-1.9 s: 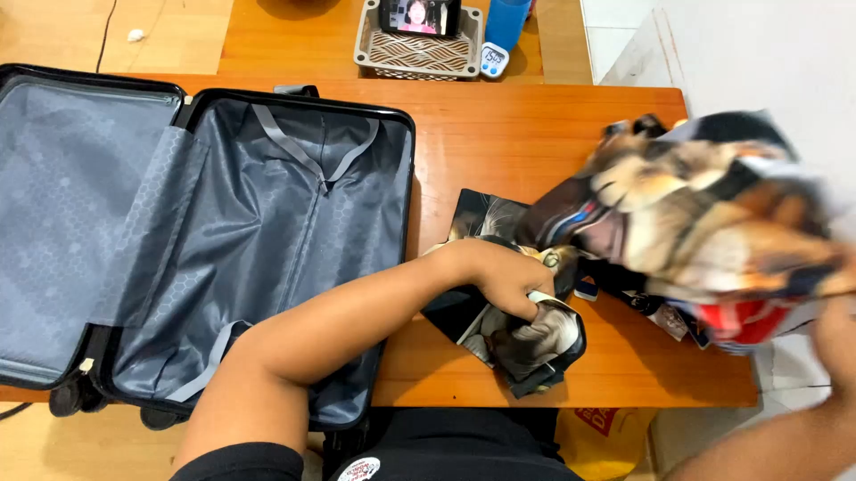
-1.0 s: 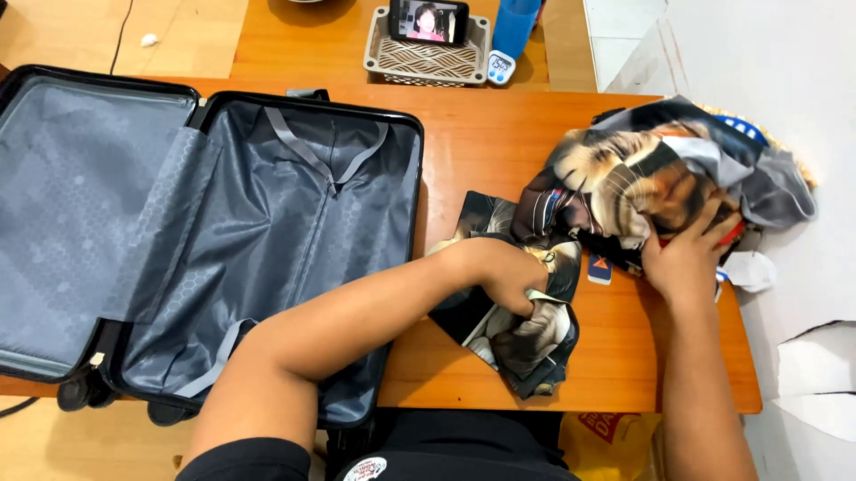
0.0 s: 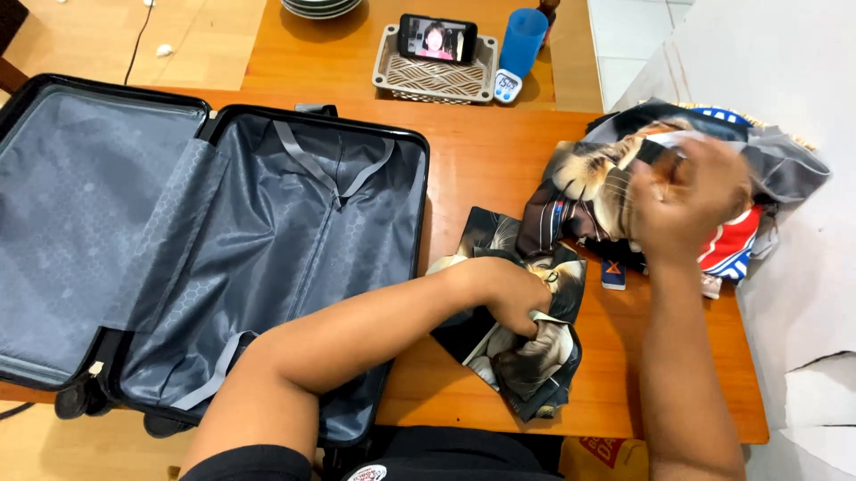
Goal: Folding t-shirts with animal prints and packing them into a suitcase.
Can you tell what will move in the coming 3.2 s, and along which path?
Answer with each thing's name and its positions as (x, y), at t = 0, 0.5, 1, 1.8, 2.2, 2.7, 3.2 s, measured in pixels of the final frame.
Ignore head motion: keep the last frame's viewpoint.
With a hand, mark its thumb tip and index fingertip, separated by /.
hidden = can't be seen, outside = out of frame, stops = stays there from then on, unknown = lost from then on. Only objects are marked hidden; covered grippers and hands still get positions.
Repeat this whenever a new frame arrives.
black cat-print t-shirt: (518, 321) (513, 315) (528, 312) (495, 322) (471, 338) (460, 311) (462, 355)
open black suitcase with grey lining: (201, 257) (201, 257) (201, 257) (201, 257) (198, 276) (171, 236) (185, 231)
left hand: (529, 336)/(526, 325) (531, 328)/(527, 314) (556, 306)/(569, 297) (336, 334)/(320, 277) (147, 344)/(97, 338) (153, 303)/(107, 297) (125, 345)/(124, 340)
right hand: (638, 171)/(672, 151) (494, 106)/(508, 86) (500, 126)/(503, 138) (500, 359)/(503, 330) (363, 372)/(399, 307) (370, 280)/(383, 245) (396, 360)/(400, 328)

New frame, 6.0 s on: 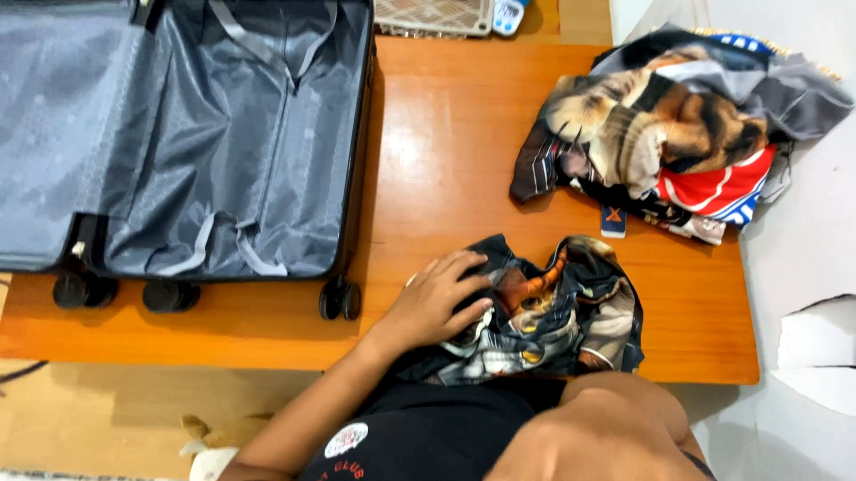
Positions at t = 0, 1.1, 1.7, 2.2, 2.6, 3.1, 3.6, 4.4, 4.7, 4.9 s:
black cat-print t-shirt: (535, 314) (541, 312) (548, 324) (508, 327) (555, 322) (568, 319) stops
bundle of printed t-shirts: (675, 134) (673, 124) (682, 133) (682, 133) (682, 133) (682, 133) (679, 127) (226, 79) (207, 113) (207, 113)
left hand: (488, 305)/(488, 279) (484, 320)/(488, 297) (478, 302)/(482, 297) (411, 242)/(421, 250) (375, 242)/(386, 258) (551, 189)/(525, 159) (676, 137)/(650, 110) (175, 60)/(136, 40) (335, 220)/(321, 191) (441, 300)/(430, 257)
right hand: outside (631, 203)/(715, 150) (755, 204)/(782, 195) (520, 298)/(524, 270) (641, 268)/(652, 266) (813, 165)/(838, 140) (695, 136)/(721, 118) (260, 74)/(282, 3) (442, 212)/(424, 177) (576, 244)/(580, 220)

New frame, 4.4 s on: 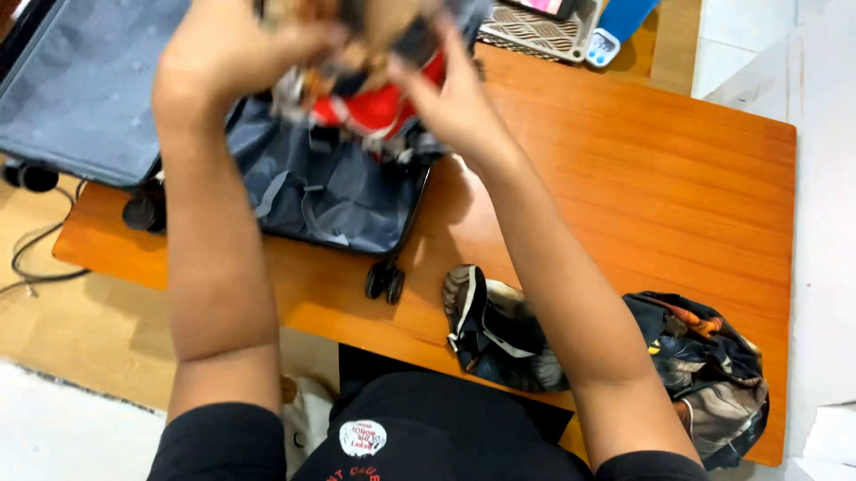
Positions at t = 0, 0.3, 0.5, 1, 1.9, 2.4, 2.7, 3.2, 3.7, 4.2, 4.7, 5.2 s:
black cat-print t-shirt: (642, 358) (642, 358) (642, 358) (586, 326) (576, 302) (582, 276) (581, 283) (584, 300) (583, 247) (586, 246) (586, 258) (605, 265)
bundle of printed t-shirts: (374, 67) (347, 90) stops
open black suitcase with grey lining: (241, 120) (241, 120) (241, 120) (241, 120) (241, 120) (241, 120) (241, 120) (241, 120) (241, 120) (241, 120) (241, 120) (251, 84)
left hand: (331, 42)/(299, 18) (427, 211)/(418, 182) (499, 307)/(496, 265) (450, 271)/(475, 245) (466, 181)/(466, 194) (478, 200)/(480, 172) (473, 223)/(473, 187) (447, 180)/(450, 173) (523, 150)/(518, 100) (453, 265)/(453, 242) (424, 267)/(403, 246) (376, 240)/(331, 246)
right hand: (393, 67)/(426, 8) (523, 226)/(511, 189) (637, 286)/(645, 264) (745, 294)/(736, 297) (780, 283)/(774, 277) (740, 219)/(750, 241) (755, 259)/(777, 261) (790, 310)/(792, 298) (721, 209)/(781, 199) (644, 356)/(676, 312) (734, 356)/(715, 331) (697, 336)/(682, 311)

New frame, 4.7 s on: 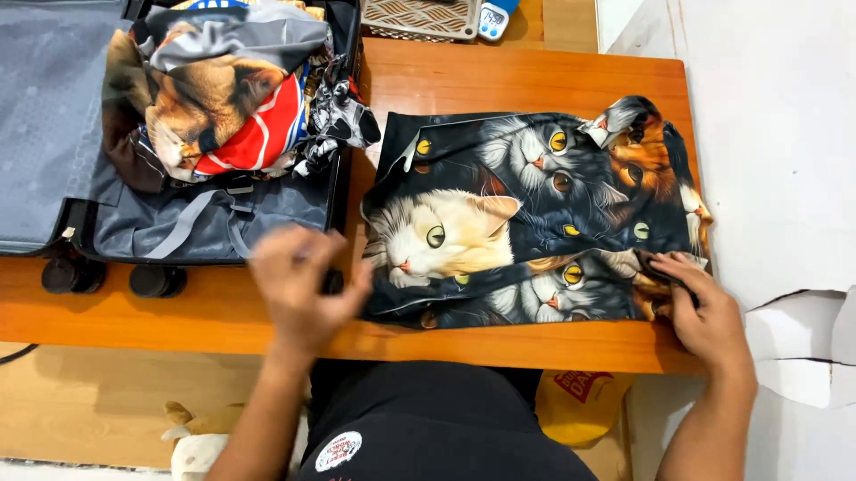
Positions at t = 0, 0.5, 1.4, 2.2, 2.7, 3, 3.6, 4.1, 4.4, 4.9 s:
black cat-print t-shirt: (528, 220) (546, 223) (564, 228) (562, 234) (555, 247) (547, 247) (543, 251) (546, 250) (536, 244) (534, 248)
open black suitcase with grey lining: (127, 120) (141, 100) (148, 106) stops
left hand: (365, 261)/(337, 243) (312, 243)/(264, 258) (450, 294)/(443, 260) (344, 284)/(355, 276) (361, 340)/(370, 336) (372, 287)/(386, 285) (372, 279)/(372, 266) (454, 187)/(442, 160) (464, 154)/(464, 126) (398, 146)/(396, 132)
right hand: (675, 285)/(655, 266) (640, 273)/(624, 253) (691, 282)/(683, 263) (746, 307)/(762, 304) (815, 319)/(768, 297) (756, 289)/(700, 310) (731, 284)/(716, 320) (696, 181)/(702, 162) (636, 163)/(666, 117) (660, 158)/(678, 153)

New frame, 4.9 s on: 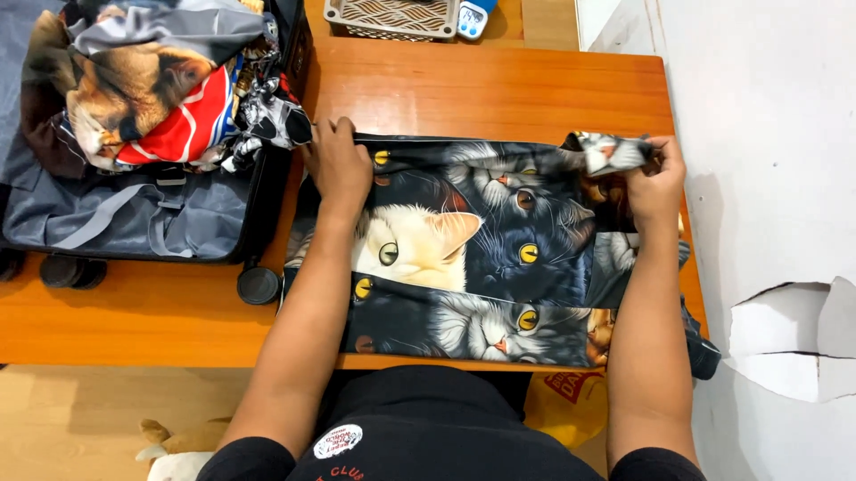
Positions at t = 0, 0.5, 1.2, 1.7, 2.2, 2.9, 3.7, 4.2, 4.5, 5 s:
left hand: (355, 145)/(351, 131) (342, 121)/(339, 121) (341, 127)/(330, 103) (333, 102)/(331, 90) (328, 101)/(329, 84) (339, 125)/(336, 115) (328, 106)/(323, 104) (340, 127)/(334, 117) (333, 115)/(325, 109) (310, 98)/(315, 109)
right hand: (624, 151)/(641, 145) (685, 136)/(665, 126) (668, 139)/(669, 129) (705, 132)/(691, 105) (708, 135)/(714, 101) (647, 144)/(649, 128) (703, 132)/(671, 112) (721, 136)/(659, 161) (628, 152)/(637, 163) (706, 136)/(713, 145)

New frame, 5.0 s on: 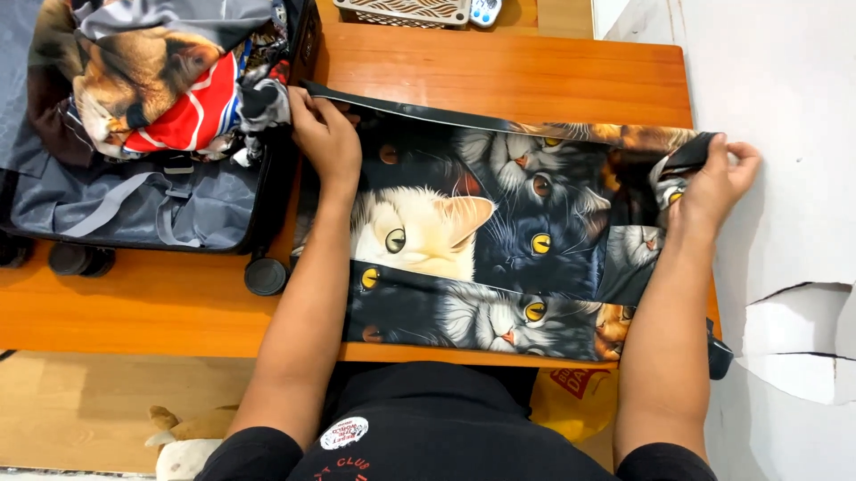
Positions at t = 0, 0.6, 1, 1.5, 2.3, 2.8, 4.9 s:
black cat-print t-shirt: (506, 240) (506, 244) (506, 240) (505, 238) (509, 230) (505, 230) (511, 216)
left hand: (316, 90)/(322, 102) (313, 101)/(320, 94) (307, 104)/(325, 110) (289, 107)/(297, 91) (330, 96)/(334, 107) (363, 125)/(329, 94) (307, 307)/(308, 300)
right hand: (723, 133)/(730, 142) (690, 149)/(704, 148) (748, 142)/(741, 123) (746, 142)/(735, 162) (655, 140)/(672, 122) (618, 148)/(656, 122) unknown

